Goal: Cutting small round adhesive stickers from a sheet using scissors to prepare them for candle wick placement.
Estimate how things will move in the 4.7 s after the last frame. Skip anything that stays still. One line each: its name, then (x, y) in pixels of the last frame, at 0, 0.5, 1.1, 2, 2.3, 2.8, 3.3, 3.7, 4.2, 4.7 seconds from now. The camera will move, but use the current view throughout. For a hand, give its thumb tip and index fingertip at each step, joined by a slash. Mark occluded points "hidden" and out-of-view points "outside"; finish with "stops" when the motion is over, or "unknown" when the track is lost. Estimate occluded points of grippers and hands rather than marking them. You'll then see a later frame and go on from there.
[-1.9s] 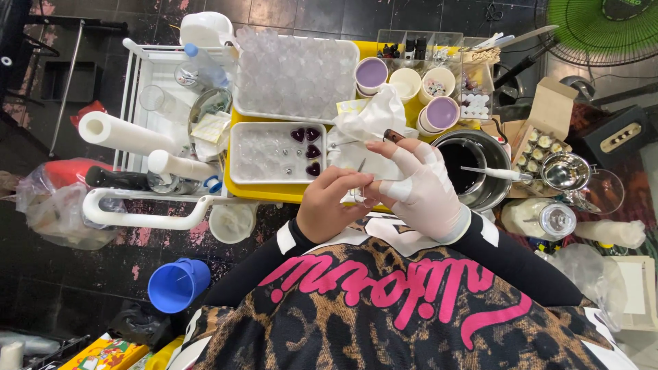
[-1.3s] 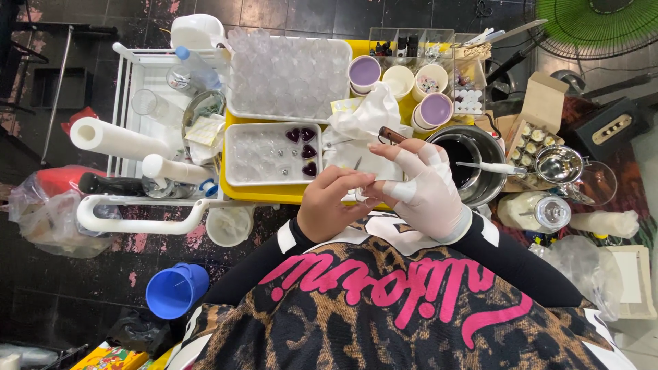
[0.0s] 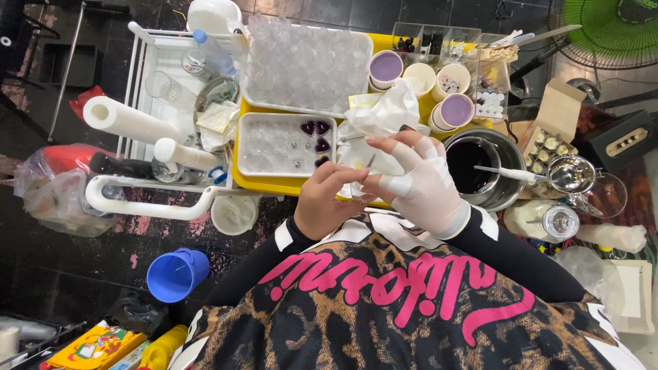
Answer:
small clear plastic candle cup: (356, 188) (361, 188) (328, 163) (337, 166) (349, 177) (337, 191) (345, 184) (348, 177) (386, 171) (372, 184)
left hand: (367, 197)/(363, 171) (375, 198)/(372, 172) (345, 169)/(331, 148) (351, 174)/(343, 145) (357, 184)/(356, 153) (344, 199)/(338, 171) (350, 193)/(345, 164) (359, 187)/(347, 158) (382, 186)/(387, 154) (371, 204)/(376, 170)
right hand: (370, 190)/(368, 178) (374, 187)/(376, 180) (381, 181)/(385, 177) (409, 156)/(414, 149) (468, 24)/(469, 25) (461, 42)/(464, 41) (458, 48)/(463, 46) (465, 38)/(468, 36) (432, 172)/(445, 161) (388, 203)/(396, 194)

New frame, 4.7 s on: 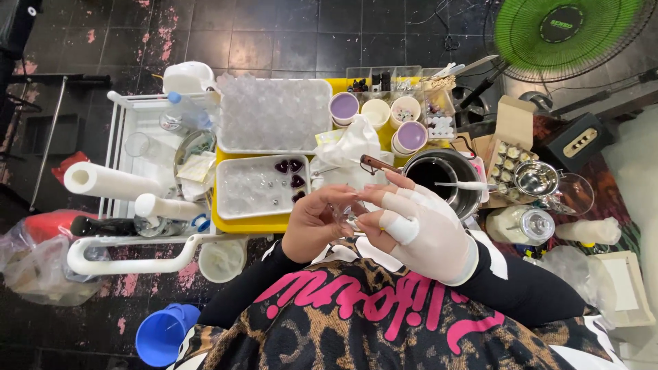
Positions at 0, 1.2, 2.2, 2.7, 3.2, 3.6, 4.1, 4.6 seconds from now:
small clear plastic candle cup: (347, 214) (337, 223) (327, 219) (329, 222) (331, 222) (334, 226) (324, 223) (332, 223)
small wick with metal tab: (352, 216) (338, 223) (329, 220) (329, 223) (333, 222) (335, 222) (326, 222) (332, 222)
left hand: (350, 232)/(351, 199) (346, 243)/(341, 210) (340, 245)/(334, 207) (340, 246)/(334, 211) (343, 247)/(338, 211) (330, 234)/(339, 202) (334, 237)/(327, 212) (317, 227)/(340, 212)
right hand: (363, 229)/(367, 220) (348, 234)/(347, 222) (340, 229)/(340, 219) (339, 234)/(338, 224) (346, 234)/(344, 220) (348, 230)/(346, 212) (332, 231)/(332, 218) (339, 246)/(317, 211)

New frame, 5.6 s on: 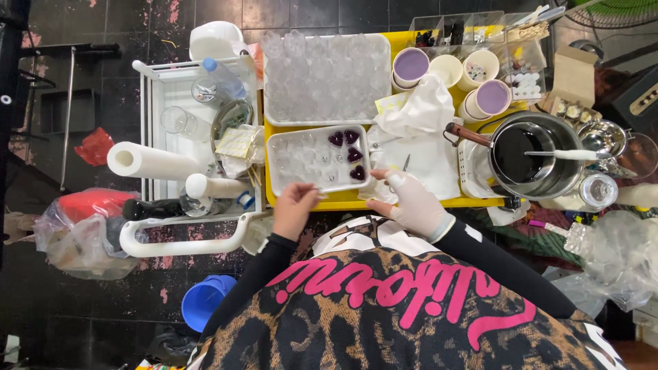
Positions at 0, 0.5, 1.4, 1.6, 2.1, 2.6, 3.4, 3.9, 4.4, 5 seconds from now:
small clear plastic candle cup: (311, 192) (329, 177) (334, 174) (335, 174) (335, 184) stops
small wick with metal tab: (330, 192) (329, 176) hidden hidden (335, 184) stops
small metal scissors: (404, 168) (404, 168) (404, 168) (404, 168) (404, 168) (404, 168) (404, 168) (404, 168) (404, 168) (388, 194)
left hand: (315, 194)/(314, 187) (336, 175)/(334, 174) (333, 175)/(332, 172) (333, 177)/(332, 170) (322, 152)/(310, 140) (322, 151)/(305, 133) (312, 136)/(309, 134) (401, 169)/(394, 167) (374, 177)/(369, 172) (370, 197)/(360, 185)
right hand: (370, 205)/(373, 172) (380, 205)/(381, 185) (383, 207)/(382, 189) (383, 206)/(383, 189) (384, 208)/(382, 191) (389, 209)/(389, 192) (397, 209)/(398, 194) (412, 214)/(415, 214) (411, 215)/(406, 213) (405, 218)/(399, 217)

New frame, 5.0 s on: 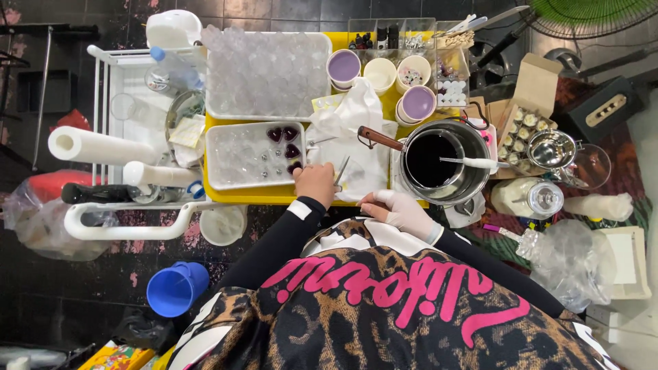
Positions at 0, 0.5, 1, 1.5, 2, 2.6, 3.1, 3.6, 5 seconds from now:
small metal scissors: (339, 176) (330, 177) (349, 178) (361, 170) (364, 160) (370, 162) (376, 161) (376, 164) (350, 203)
yellow sheet of round white stickers: (325, 104) (325, 104) (325, 104) (325, 104) (325, 104) (325, 104) (349, 89) (366, 91) (281, 149)
crumpled white tissue: (352, 111) (352, 111) (352, 111) (352, 111) (352, 111) (390, 104) (394, 102) (375, 111) (375, 111)
left hand: (337, 189)/(328, 178) (327, 177)/(325, 180) (340, 184)/(341, 183) (339, 122)/(337, 114) (354, 117)/(345, 100) (368, 129)/(370, 117) (378, 122)/(383, 116) (350, 105)/(353, 90) (303, 178)/(294, 135)
right hand: (365, 208)/(361, 208) (349, 199)/(343, 198) (344, 190)/(339, 190) (359, 195)/(357, 195) (359, 201)/(357, 201) (360, 201)/(358, 201) (365, 204)/(362, 204) (364, 201)/(362, 202) (372, 210)/(370, 217)

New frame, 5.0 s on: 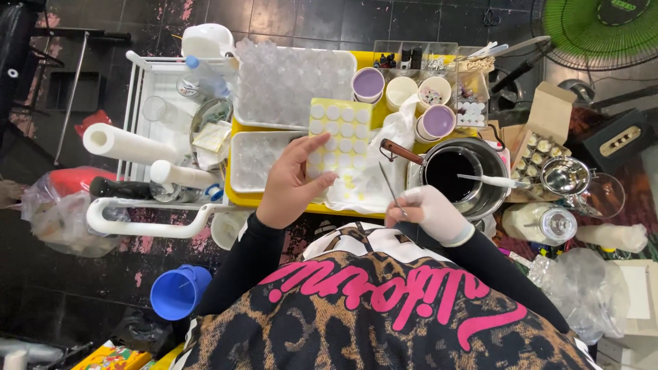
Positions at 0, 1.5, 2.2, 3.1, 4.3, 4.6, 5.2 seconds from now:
small metal scissors: (394, 196) (417, 241) (418, 239) (418, 238) (410, 238) (410, 237) (432, 221)
yellow sheet of round white stickers: (339, 139) (406, 185) (410, 185) (410, 186) (404, 186) (405, 186) (364, 131)
left hand: (333, 177)/(328, 136) (372, 238)/(396, 182) (377, 234)/(400, 179) (377, 231)/(399, 183) (374, 231)/(394, 182) (374, 232)/(396, 183) (356, 188)/(365, 150)
right hand: (394, 215)/(391, 222) (429, 269)/(420, 248) (427, 266)/(395, 222) (428, 263)/(398, 228) (416, 261)/(428, 251) (416, 259)/(436, 252) (435, 245)/(451, 240)

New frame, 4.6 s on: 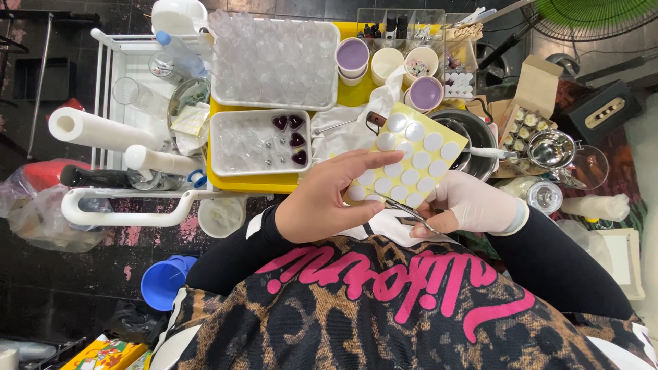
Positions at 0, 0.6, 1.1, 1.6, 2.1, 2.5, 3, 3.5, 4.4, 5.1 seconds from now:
small metal scissors: (410, 213) (432, 196) (396, 193) (396, 192) (416, 217) stops
yellow sheet of round white stickers: (406, 158) (359, 102) (350, 99) (346, 100) (387, 149) (389, 146) (400, 151) stops
left hand: (375, 208)/(398, 154) (354, 163)/(362, 121) (353, 161)/(352, 111) (350, 163)/(348, 116) (364, 212)/(384, 161) (363, 209)/(385, 158) (373, 210)/(398, 165) (373, 208)/(397, 160) stops
right hand: (418, 235)/(437, 227) (435, 221)/(451, 214) (392, 216)/(410, 205) (397, 220)/(415, 204) (428, 246)/(438, 219) (432, 247)/(443, 217) (431, 245)/(444, 219) (431, 243)/(444, 216) (422, 236)/(445, 224) (421, 234)/(445, 224)

